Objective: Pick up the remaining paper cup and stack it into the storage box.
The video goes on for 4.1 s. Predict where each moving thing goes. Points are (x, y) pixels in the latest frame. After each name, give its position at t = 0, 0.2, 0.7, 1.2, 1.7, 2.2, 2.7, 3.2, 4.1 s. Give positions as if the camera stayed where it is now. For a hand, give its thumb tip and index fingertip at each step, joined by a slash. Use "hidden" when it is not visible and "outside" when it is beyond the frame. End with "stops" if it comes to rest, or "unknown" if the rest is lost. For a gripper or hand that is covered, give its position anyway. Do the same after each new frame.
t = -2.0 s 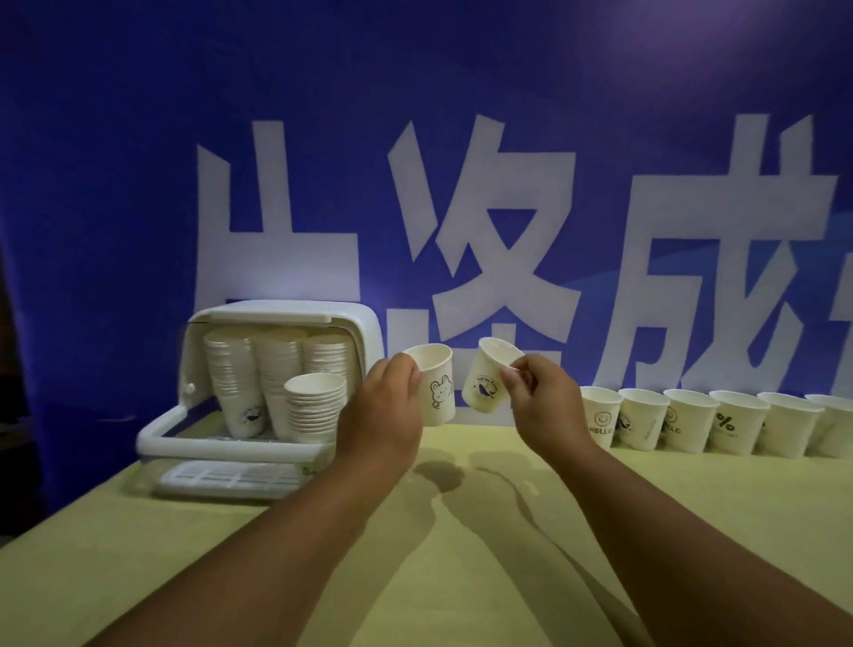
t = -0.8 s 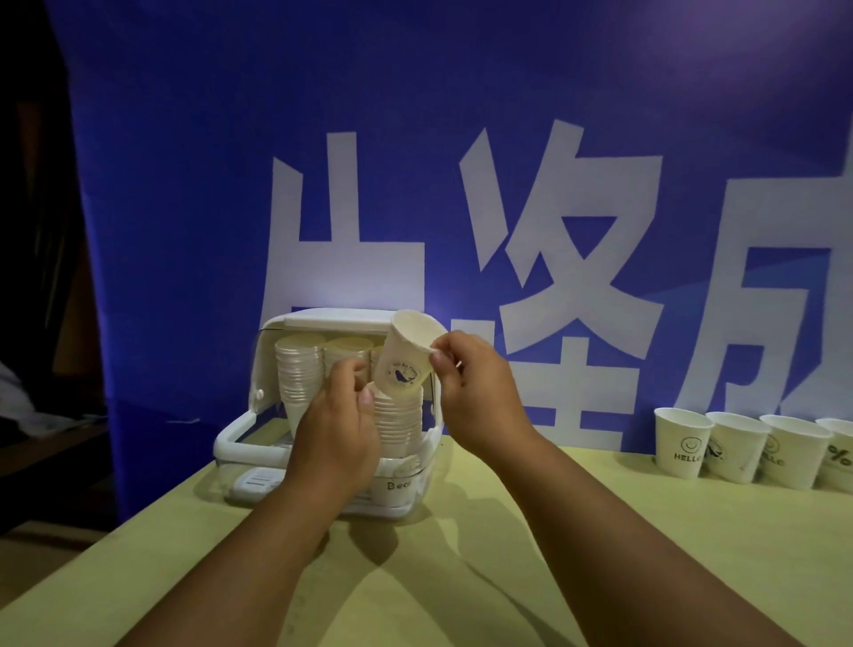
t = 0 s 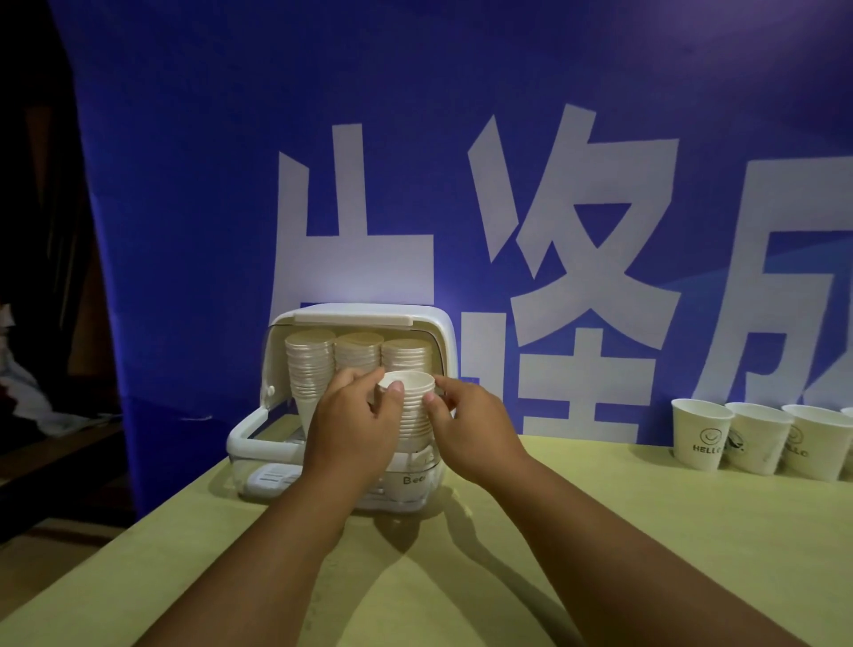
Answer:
paper cup with HELLO smiley: (700, 432) (700, 432) (700, 432) (700, 432) (690, 435) (566, 391) (406, 325) (412, 373) hidden
paper cup with dark blue logo: (756, 438) (756, 438) (756, 438) (756, 438) (743, 434) (622, 381) (497, 308) (450, 316) (409, 377)
left hand: (393, 377)/(383, 364) (402, 376)/(392, 366) (581, 433)/(574, 459) (723, 457)/(708, 399) (699, 421)/(686, 419) (561, 369)/(553, 382) (382, 322)/(379, 318) (392, 369)/(398, 376) (392, 364)/(386, 364)
right hand: (423, 389)/(419, 376) (444, 387)/(444, 385) (648, 433)/(650, 446) (768, 465)/(776, 407) (767, 437)/(760, 435) (656, 374)/(649, 378) (532, 303)/(526, 308) (474, 315)/(469, 316) (432, 364)/(431, 354)

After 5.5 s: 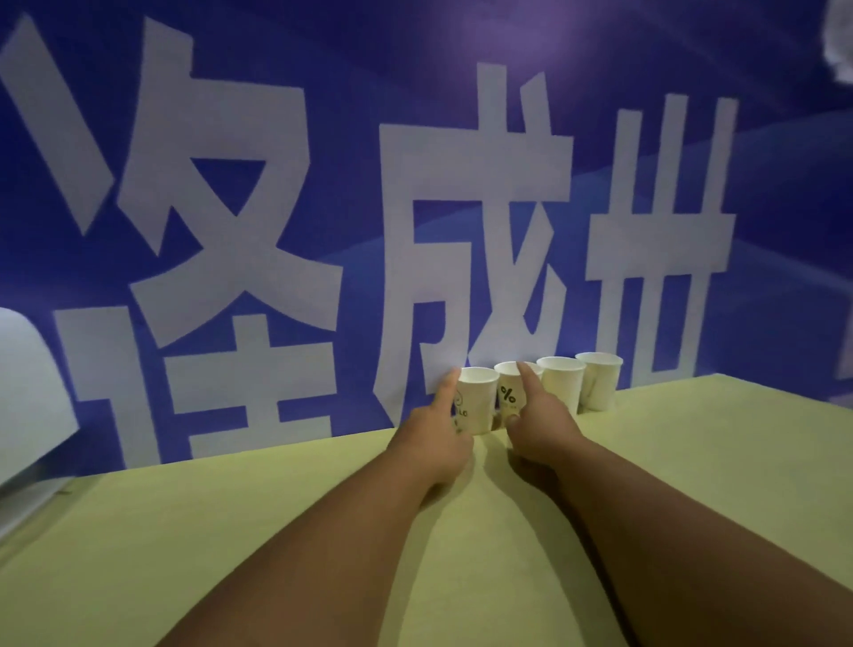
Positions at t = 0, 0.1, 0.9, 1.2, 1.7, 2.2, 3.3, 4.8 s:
paper cup with HELLO smiley: (475, 399) (475, 399) (281, 414) (90, 420) outside outside hidden hidden
paper cup with percent sign: (513, 391) (513, 391) (346, 393) (193, 384) outside outside outside hidden
left hand: (463, 430)/(456, 361) (465, 419)/(462, 365) (240, 393)/(246, 405) (17, 401)/(29, 431) outside outside outside outside
right hand: (511, 419)/(515, 360) (520, 415)/(521, 367) (347, 378)/(356, 377) (177, 372)/(188, 380) outside outside outside outside

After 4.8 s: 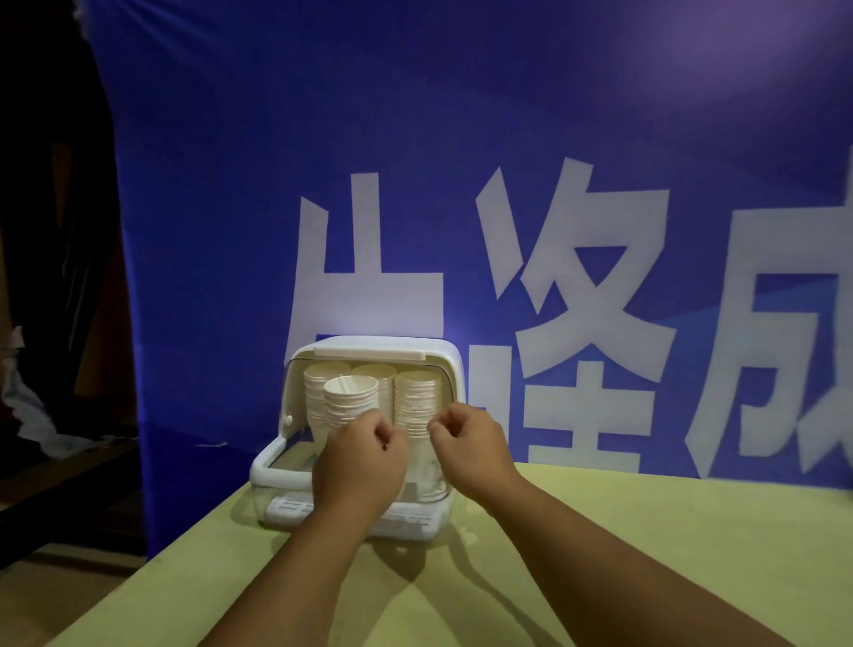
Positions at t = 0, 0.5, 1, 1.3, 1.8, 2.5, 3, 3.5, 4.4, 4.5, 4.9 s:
white paper cup with black print: outside outside outside outside outside (791, 461) (598, 426) (419, 414) (404, 477) stops
white paper cup with small print: outside outside outside outside outside outside (663, 408) (502, 382) (414, 422) (409, 432) (405, 455)
left hand: (396, 424)/(394, 444) (603, 478)/(598, 496) outside outside outside (773, 436)/(772, 462) (581, 404)/(574, 429) (403, 414)/(404, 435) (381, 448)/(382, 447) (381, 442)/(373, 437) (388, 447)/(386, 443)
right hand: (432, 419)/(428, 428) (698, 475)/(694, 484) outside outside outside outside (683, 401)/(673, 404) (522, 375)/(517, 386) (427, 421)/(422, 420) (419, 431)/(414, 429) (414, 445)/(421, 437)

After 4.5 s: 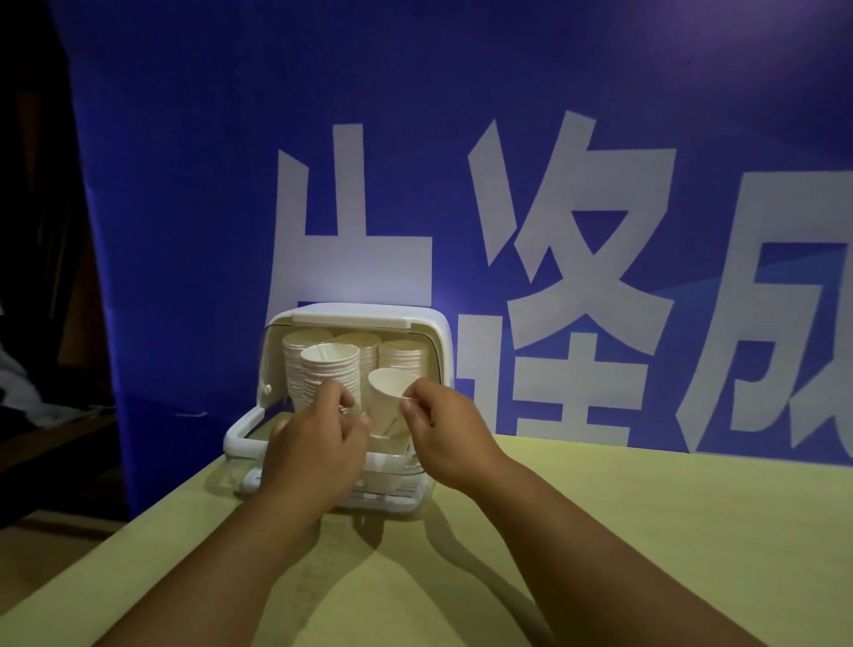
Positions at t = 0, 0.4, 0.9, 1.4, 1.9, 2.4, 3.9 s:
white paper cup with small print: (391, 402) (387, 426) stops
clear storage box lid with white handle: (350, 319) (350, 319) (350, 319) (362, 322) (352, 332) (341, 354) (340, 389)
left hand: (361, 412)/(353, 407) (369, 417)/(367, 413) (330, 372)/(334, 389) (308, 319)/(310, 302) (339, 331)/(311, 319) (309, 387)/(293, 358) (325, 417)/(277, 437)
right hand: (402, 401)/(397, 399) (397, 415)/(405, 407) (431, 380)/(428, 386) (428, 323)/(428, 325) (419, 332)/(423, 337) (395, 388)/(394, 359) (366, 436)/(386, 434)

